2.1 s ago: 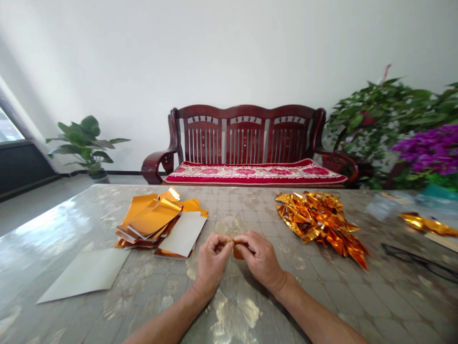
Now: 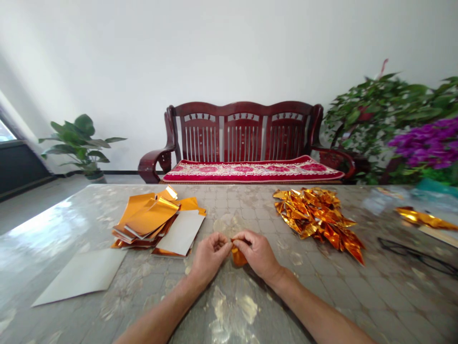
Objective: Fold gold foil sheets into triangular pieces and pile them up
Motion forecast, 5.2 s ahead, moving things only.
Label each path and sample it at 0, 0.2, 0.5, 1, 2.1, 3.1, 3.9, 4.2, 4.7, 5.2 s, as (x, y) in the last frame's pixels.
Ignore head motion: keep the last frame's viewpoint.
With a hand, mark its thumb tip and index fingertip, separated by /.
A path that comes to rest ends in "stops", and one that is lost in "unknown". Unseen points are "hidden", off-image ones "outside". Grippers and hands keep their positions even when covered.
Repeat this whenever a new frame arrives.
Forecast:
folded gold foil piece: (237, 253) (238, 253) (237, 253) (237, 254) (235, 254) (234, 252) (229, 237) stops
left hand: (232, 243)/(228, 248) (227, 235)/(228, 249) (233, 240)/(229, 247) (232, 240)/(228, 245) (226, 233)/(228, 243) (232, 243)/(227, 245) (220, 231)/(218, 235) stops
right hand: (236, 240)/(233, 244) (236, 239)/(234, 244) (236, 240)/(233, 246) (236, 241)/(234, 246) (236, 243)/(233, 247) (233, 245)/(232, 249) (241, 233)/(240, 229) (242, 232)/(240, 231) (243, 229)/(241, 237) (246, 226)/(241, 224)

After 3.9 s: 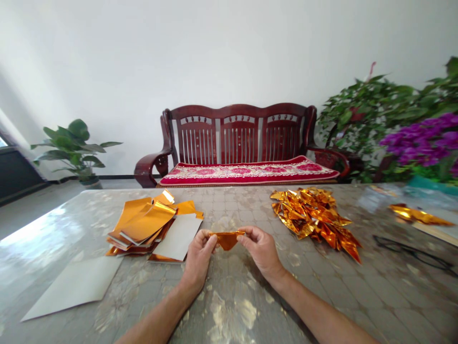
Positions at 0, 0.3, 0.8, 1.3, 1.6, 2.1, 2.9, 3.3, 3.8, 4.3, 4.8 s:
folded gold foil piece: (227, 240) (227, 240) (227, 241) (226, 240) (225, 239) (230, 240) (233, 249) (233, 250) (233, 250) (232, 252) (231, 248)
left hand: (218, 234)/(215, 239) (217, 235)/(216, 241) (217, 235)/(215, 241) (215, 234)/(214, 239) (215, 233)/(213, 239) (221, 237)/(216, 241) (224, 251)/(230, 249) (223, 252)/(228, 248) (223, 251)/(230, 250) (224, 252)/(230, 252) (222, 249)/(225, 255)
right hand: (239, 236)/(237, 232) (240, 235)/(237, 234) (240, 232)/(239, 240) (243, 229)/(238, 227) (240, 234)/(237, 225) (242, 234)/(241, 233) (244, 241)/(240, 244) (245, 243)/(241, 246) (247, 246)/(239, 247) (247, 246)/(238, 249) (246, 246)/(237, 250)

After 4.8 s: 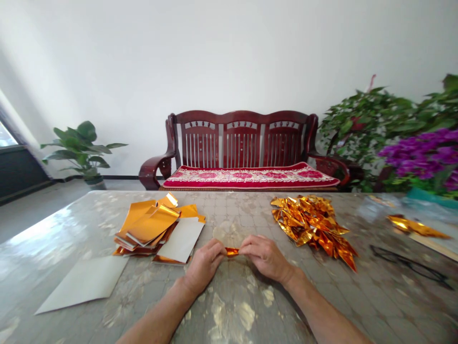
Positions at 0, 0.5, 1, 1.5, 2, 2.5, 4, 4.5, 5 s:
left hand: (223, 253)/(226, 259) (224, 255)/(227, 260) (226, 254)/(230, 258) (226, 254)/(234, 251) (227, 254)/(234, 254) (226, 255)/(233, 257) (228, 257)/(234, 259) (223, 249)/(226, 246) (225, 250)/(228, 252)
right hand: (246, 251)/(237, 254) (245, 251)/(239, 256) (241, 253)/(235, 257) (240, 252)/(234, 253) (239, 254)/(234, 256) (239, 254)/(233, 256) (235, 256)/(231, 262) (241, 247)/(234, 236) (241, 248)/(232, 245)

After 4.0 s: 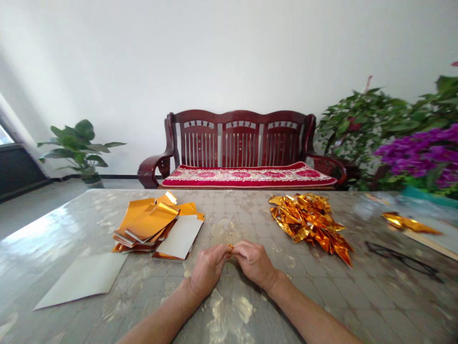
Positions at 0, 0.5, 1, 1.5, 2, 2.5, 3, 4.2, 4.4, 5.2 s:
left hand: (227, 253)/(233, 255) (221, 245)/(225, 242) (223, 246)/(227, 249) (225, 250)/(225, 258) (222, 257)/(226, 261) (224, 254)/(226, 261) (223, 244)/(224, 255) (225, 248)/(228, 252) stops
right hand: (233, 251)/(230, 258) (239, 243)/(232, 232) (240, 244)/(231, 242) (238, 246)/(228, 247) (237, 250)/(229, 255) (236, 251)/(226, 253) (239, 244)/(231, 242) (233, 249)/(231, 251) (236, 253)/(229, 250) (238, 248)/(228, 247)

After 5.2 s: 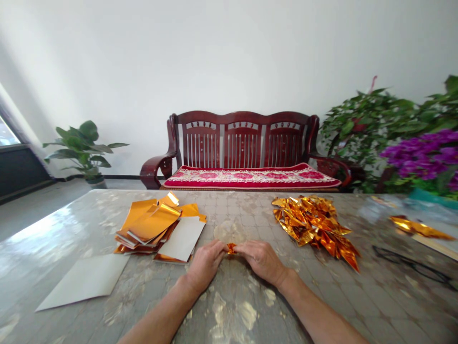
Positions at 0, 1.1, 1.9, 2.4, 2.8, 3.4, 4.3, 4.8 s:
right hand: (241, 251)/(231, 250) (239, 249)/(233, 249) (237, 251)/(236, 254) (245, 249)/(235, 248) (242, 247)/(233, 240) (239, 249)/(233, 249) (236, 252)/(229, 253) (239, 247)/(231, 242)

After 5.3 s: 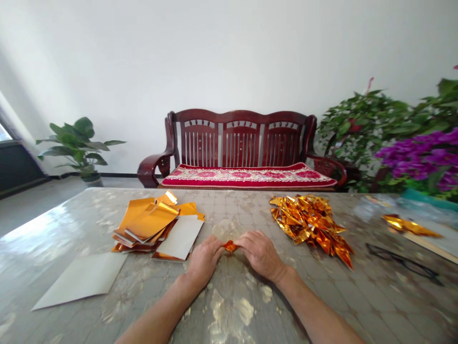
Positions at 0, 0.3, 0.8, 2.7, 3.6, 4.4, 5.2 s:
folded gold foil piece: (230, 247) (232, 247) (230, 247) (325, 206) hidden hidden hidden
white-backed gold foil sheet: (180, 237) (180, 237) (180, 237) (180, 237) (187, 229) (188, 227) (234, 236)
left hand: (223, 246)/(226, 250) (223, 247)/(230, 248) (222, 247)/(225, 252) (221, 252)/(228, 254) (195, 240)/(187, 234) (189, 234)/(188, 239) (218, 251)/(226, 239)
right hand: (241, 246)/(234, 244) (243, 245)/(234, 245) (241, 250)/(235, 251) (329, 209)/(325, 204) (251, 240)/(243, 242) stops

